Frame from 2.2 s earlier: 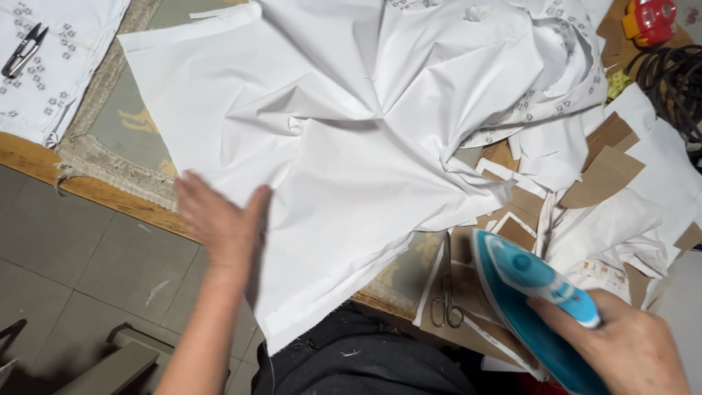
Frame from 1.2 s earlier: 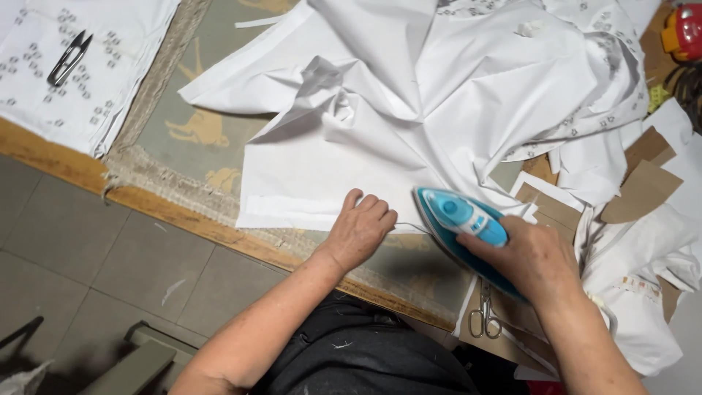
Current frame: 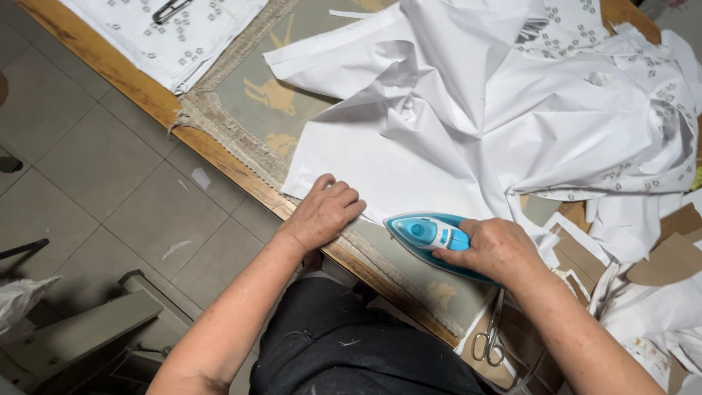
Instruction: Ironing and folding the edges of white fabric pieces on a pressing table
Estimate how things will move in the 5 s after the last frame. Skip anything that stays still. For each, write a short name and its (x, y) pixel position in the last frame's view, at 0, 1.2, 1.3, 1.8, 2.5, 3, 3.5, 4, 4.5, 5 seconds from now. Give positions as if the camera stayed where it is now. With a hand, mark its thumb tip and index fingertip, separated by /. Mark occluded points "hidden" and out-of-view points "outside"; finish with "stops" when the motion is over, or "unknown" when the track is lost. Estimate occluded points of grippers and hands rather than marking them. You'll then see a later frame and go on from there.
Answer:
teal and white steam iron: (441, 241) (365, 193) (360, 189) (344, 176) (335, 169) (357, 191) (340, 183) (302, 171) (417, 229) (358, 196)
white garment piece with floral trim: (472, 126) (453, 110) (448, 108) (434, 103) (441, 109) (438, 109) (421, 108) (414, 99) (436, 105) (447, 107)
left hand: (356, 209)/(357, 208) (305, 194)/(305, 194) (303, 193)/(303, 194) (295, 185)/(285, 181) (292, 187)/(291, 194) (291, 186)/(292, 191) (280, 195)/(285, 196) (241, 168)/(236, 161) (283, 170)/(275, 180) (286, 181)/(286, 189)
right hand: (436, 257)/(465, 249) (362, 207)/(393, 195) (357, 204)/(388, 193) (332, 186)/(366, 174) (321, 177)/(355, 164) (349, 204)/(381, 194) (341, 199)/(372, 180) (294, 183)/(330, 171) (408, 239)/(441, 238) (352, 210)/(384, 199)

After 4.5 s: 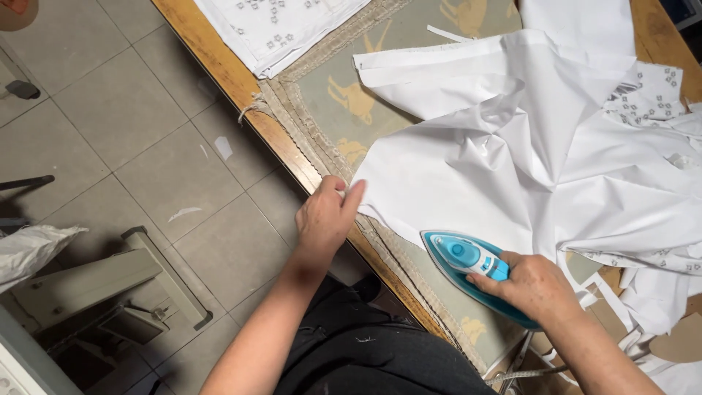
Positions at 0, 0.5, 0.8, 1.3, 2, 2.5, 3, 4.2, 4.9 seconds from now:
teal and white steam iron: (478, 270) (423, 225) (396, 203) (399, 201) (451, 243) (368, 199) (490, 297) (579, 304) (584, 311)
white garment piece with floral trim: (537, 159) (543, 161) (535, 156) (535, 156) (546, 158) (540, 165) (540, 165) (568, 130) (565, 181)
left hand: (361, 184)/(343, 189) (353, 192)/(348, 198) (324, 182)/(325, 184) (301, 188)/(286, 148) (351, 195)/(346, 196) (307, 191)/(293, 168) (364, 182)/(350, 156) (327, 51)/(325, 41) (408, 250)/(393, 266)
right hand: (470, 278)/(500, 283) (423, 240)/(454, 235) (403, 221)/(434, 213) (390, 213)/(421, 207) (437, 256)/(467, 260) (364, 209)/(395, 201) (459, 289)/(497, 306) (531, 318)/(538, 321) (419, 300)/(430, 286)

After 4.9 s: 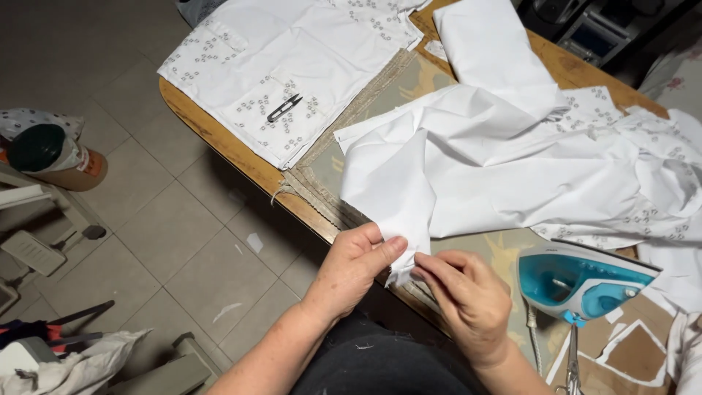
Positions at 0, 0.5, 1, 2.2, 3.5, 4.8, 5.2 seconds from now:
white garment piece with floral trim: (505, 176) (485, 167) (472, 153) (435, 167) (360, 134) (345, 109) (352, 169)
left hand: (404, 242)/(397, 256) (369, 210)/(360, 224) (359, 190)/(330, 204) (186, 137)/(212, 127) (371, 178)/(370, 164) outside (515, 201)/(510, 198)
right hand: (419, 271)/(420, 255) (370, 304)/(370, 304) (361, 212)/(364, 202) (565, 237)/(556, 199) (402, 211)/(402, 185) (415, 320)/(421, 327) outside

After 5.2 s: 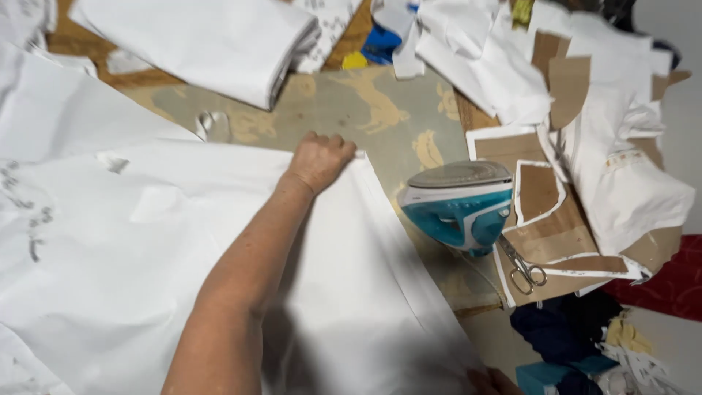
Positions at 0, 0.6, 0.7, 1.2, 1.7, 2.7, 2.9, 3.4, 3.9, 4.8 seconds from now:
teal and white steam iron: (461, 208) (452, 199) (457, 202) (504, 355) outside (416, 268) (411, 248) (409, 215) (386, 166) (370, 111)
white garment piece with floral trim: (186, 263) (186, 262) (181, 261) (184, 244) (232, 217) (234, 238) (224, 240) (214, 232) (222, 212) (206, 226)
left hand: (349, 153)/(343, 156) (350, 151)/(332, 150) (346, 145)/(328, 150) (411, 277)/(428, 244) (427, 312)/(441, 300) (391, 224)/(398, 212) (358, 177)/(370, 169) (348, 153)/(349, 147) (347, 122)/(347, 134) (351, 198)/(355, 192)
right hand: outside/(467, 370) (440, 234)/(454, 221) (466, 247)/(485, 239) (511, 387)/(533, 387) outside (384, 285)/(424, 291) (389, 267)/(428, 274) (396, 242)/(433, 242) (366, 184)/(401, 192) (357, 117)/(394, 123)

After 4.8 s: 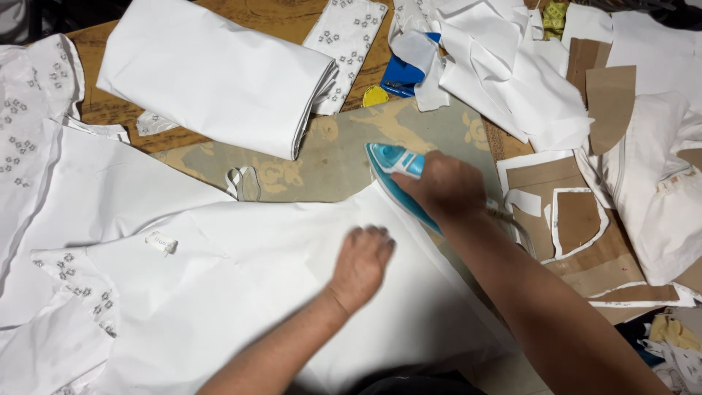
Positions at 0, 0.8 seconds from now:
teal and white steam iron: (410, 180) (521, 229)
white garment piece with floral trim: (252, 291) (262, 307)
left hand: (390, 249)/(393, 243) (387, 206)/(369, 183)
right hand: (393, 175)/(432, 177) (531, 263)/(541, 258)

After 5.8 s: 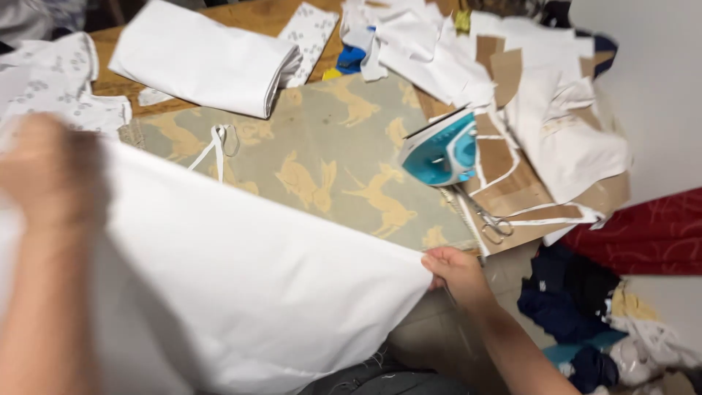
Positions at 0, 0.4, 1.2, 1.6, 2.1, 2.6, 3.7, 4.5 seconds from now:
teal and white steam iron: (443, 150) (443, 150) (443, 150) (462, 139) (430, 225) (407, 215) (366, 206) (327, 196)
white garment piece with floral trim: (208, 280) (245, 251) (233, 237) (232, 242) (216, 252) (214, 241) (229, 254) (215, 256)
left hand: (81, 138)/(64, 146) (171, 147)/(160, 148) (365, 206)/(369, 204) (357, 206)/(367, 204) (346, 203)/(347, 194) (341, 194)/(332, 194) (295, 195)/(287, 194) (271, 201)/(267, 191)
right hand: (425, 259)/(422, 261) (409, 233)/(412, 242) (407, 231)/(423, 236) (449, 176)/(468, 153) (428, 250)/(450, 236) (406, 244)/(431, 229) (358, 233)/(381, 221) (317, 222)/(342, 210)

